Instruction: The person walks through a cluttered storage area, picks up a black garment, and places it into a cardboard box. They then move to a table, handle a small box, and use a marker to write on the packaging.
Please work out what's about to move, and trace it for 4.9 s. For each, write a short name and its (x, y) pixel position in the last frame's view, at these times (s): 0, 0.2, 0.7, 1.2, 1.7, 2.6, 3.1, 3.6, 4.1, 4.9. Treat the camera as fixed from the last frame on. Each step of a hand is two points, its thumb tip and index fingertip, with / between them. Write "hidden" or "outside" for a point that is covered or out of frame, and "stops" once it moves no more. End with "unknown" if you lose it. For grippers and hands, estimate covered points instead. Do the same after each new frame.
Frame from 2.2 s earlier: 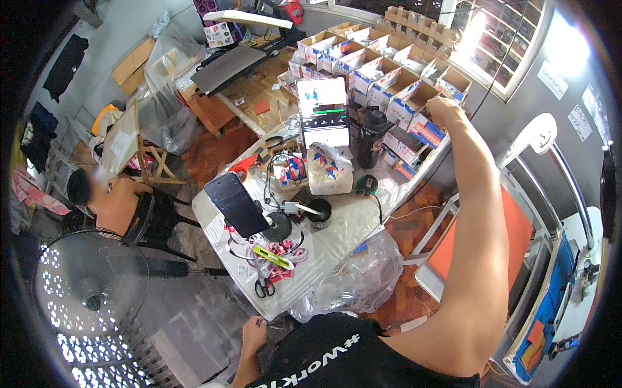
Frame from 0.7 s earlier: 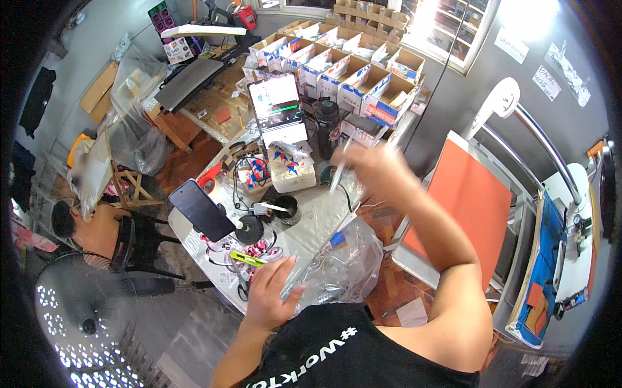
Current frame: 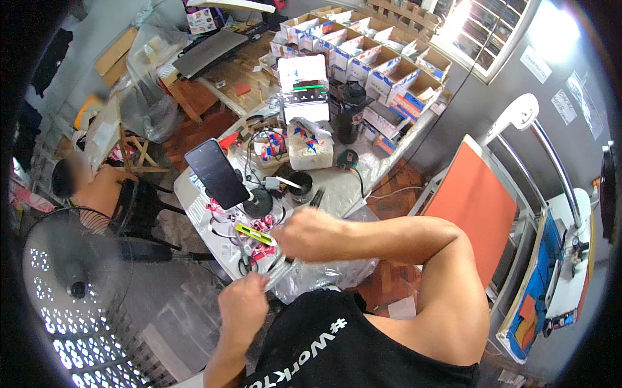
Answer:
black marker: (279, 272) (331, 185) (342, 214) (323, 250) (327, 258) (328, 221) (407, 151) (438, 100) (308, 281) (272, 300)
clear ballpoint pen: (310, 209) (311, 210) (315, 217) (290, 247) (291, 261) (364, 188) (393, 157) hidden hidden hidden
left hand: (258, 281)/(254, 283) (228, 282)/(229, 284) (276, 256)/(274, 248) (259, 258)/(257, 249) (259, 264)/(268, 255) (253, 227)/(237, 210) (255, 249)/(246, 243) (245, 304)/(241, 302) (239, 336)/(240, 329) unknown
right hand: (298, 236)/(302, 230) (320, 199)/(319, 195) (300, 228)/(305, 224) (305, 256)/(302, 246) (314, 270)/(311, 262) (316, 230)/(323, 228) (387, 145)/(387, 150) (428, 65)/(434, 77) (310, 288)/(317, 284) (257, 310)/(262, 306)

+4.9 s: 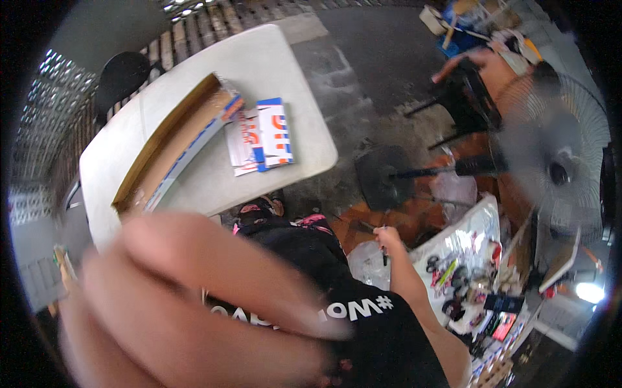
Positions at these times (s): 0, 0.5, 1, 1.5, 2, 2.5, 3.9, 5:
black marker: (384, 252) (319, 141) (276, 138) (268, 122) (245, 139) (254, 144) (211, 135) (210, 132)
long open cardboard box: (177, 145) (183, 143) (198, 146) (179, 148) (179, 148) (164, 172) (181, 165) (181, 162)
stack of printed cardboard pieces: (260, 137) (260, 137) (258, 136) (260, 127) (257, 138) (251, 147) (246, 151) (246, 151)
left hand: outside (133, 210)/(129, 207) (125, 234)/(118, 235) (122, 230)/(117, 225) (145, 228)/(138, 224) (121, 248)/(124, 245) (192, 148)/(197, 129) (193, 152)/(205, 140)
right hand: (376, 230)/(376, 234) (306, 142)/(315, 131) (247, 163)/(264, 142) (254, 152)/(263, 134) (236, 156)/(242, 143) (237, 150)/(246, 140) (208, 146)/(211, 144) (212, 144)/(209, 141)

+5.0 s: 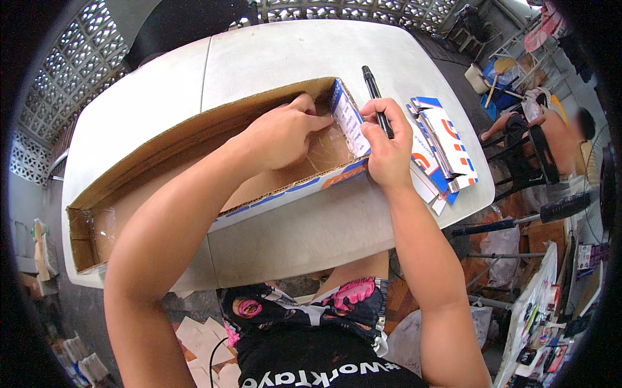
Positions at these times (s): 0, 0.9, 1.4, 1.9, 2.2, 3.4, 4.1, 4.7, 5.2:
black marker: (376, 101) (372, 101) (362, 101) (360, 102) (363, 101) (403, 93) (414, 91) (436, 95) (220, 195)
long open cardboard box: (228, 165) (240, 169) (232, 165) (233, 169) (235, 168) (221, 172) (195, 184) (210, 214) (203, 217)
left hand: (300, 135)/(329, 122) (297, 123)/(313, 103) (313, 120)/(320, 120) (316, 117)/(320, 116) (309, 121)/(317, 107) (218, 150)/(228, 122) (84, 219)/(80, 204) (93, 250)/(93, 244) (95, 245)/(97, 241)
right hand: (367, 125)/(366, 115) (365, 132)/(365, 118) (359, 134)/(355, 122) (358, 132)/(354, 120) (363, 133)/(357, 120) (383, 119)/(385, 102) (415, 121)/(408, 105) (415, 99)/(417, 75) (236, 226)/(236, 213)

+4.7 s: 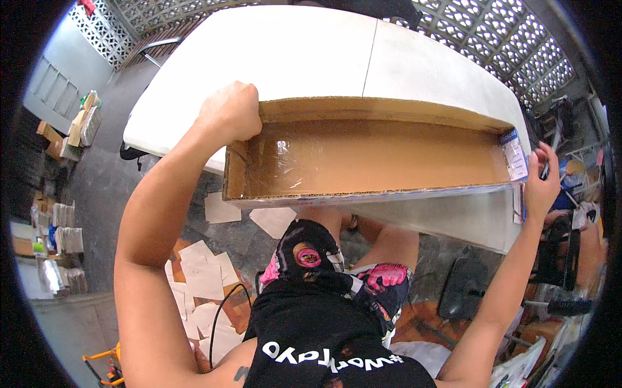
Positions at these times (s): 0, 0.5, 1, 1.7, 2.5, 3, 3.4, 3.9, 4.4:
black marker: (539, 160) (444, 145) (476, 137) (407, 255) (412, 233) (401, 233) (391, 225) (398, 231) (424, 224)
black marker cap: hidden hidden hidden hidden (265, 155) (271, 137) (278, 135) (278, 135) (272, 135)
long open cardboard box: (374, 155) (375, 154) (389, 143) (402, 148) (402, 148) (394, 149) (394, 149) (398, 149) (400, 148)
left hand: (241, 119)/(239, 115) (248, 116)/(246, 114) (282, 106)/(280, 100) (370, 278)/(355, 294) (303, 151)/(284, 149) (302, 141)/(290, 131) (303, 147)/(296, 129) (303, 149)/(296, 133) (296, 147)/(291, 132)
right hand: (530, 157)/(535, 145) (444, 168)/(443, 161) (472, 149)/(470, 141) (367, 271)/(373, 270) (388, 224)/(398, 210) (371, 204)/(395, 202) (362, 192)/(384, 191) (368, 193)/(389, 195) (392, 193)/(413, 198)

